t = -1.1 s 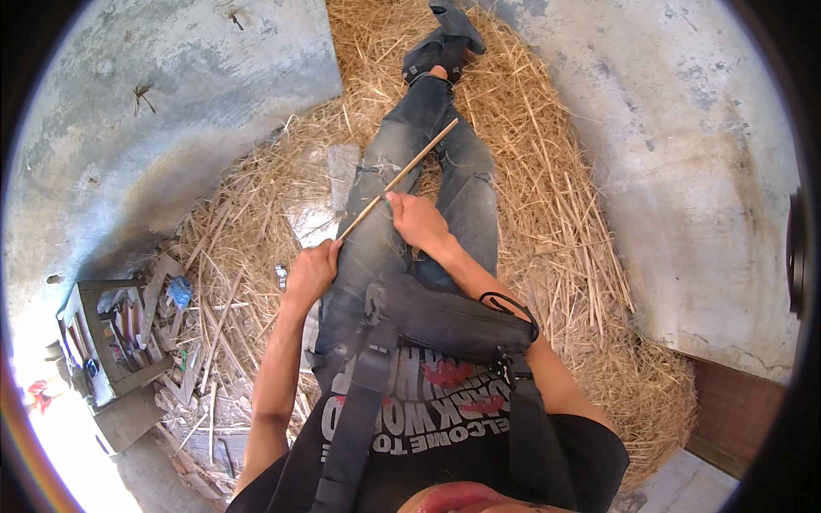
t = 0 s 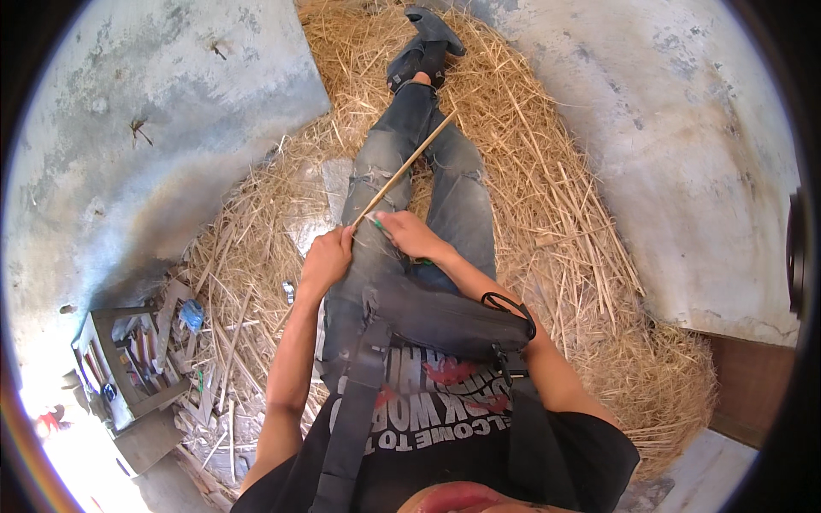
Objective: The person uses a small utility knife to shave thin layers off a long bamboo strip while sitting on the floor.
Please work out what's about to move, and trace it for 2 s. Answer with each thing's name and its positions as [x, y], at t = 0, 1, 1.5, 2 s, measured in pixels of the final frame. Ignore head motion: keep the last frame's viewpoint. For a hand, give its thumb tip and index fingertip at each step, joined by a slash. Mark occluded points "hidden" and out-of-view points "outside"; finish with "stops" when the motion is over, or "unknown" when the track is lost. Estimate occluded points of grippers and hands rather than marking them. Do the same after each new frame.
long thin bamboo strip: [402, 171] [350, 215] [422, 180] [398, 172]
green utility knife: [380, 226] [440, 189] [453, 171] [385, 223]
left hand: [351, 227]/[346, 240] [378, 214]/[388, 203] [361, 267]/[360, 257] [356, 243]/[354, 225]
right hand: [378, 212]/[384, 232] [433, 156]/[429, 165] [454, 134]/[444, 142] [374, 223]/[395, 235]

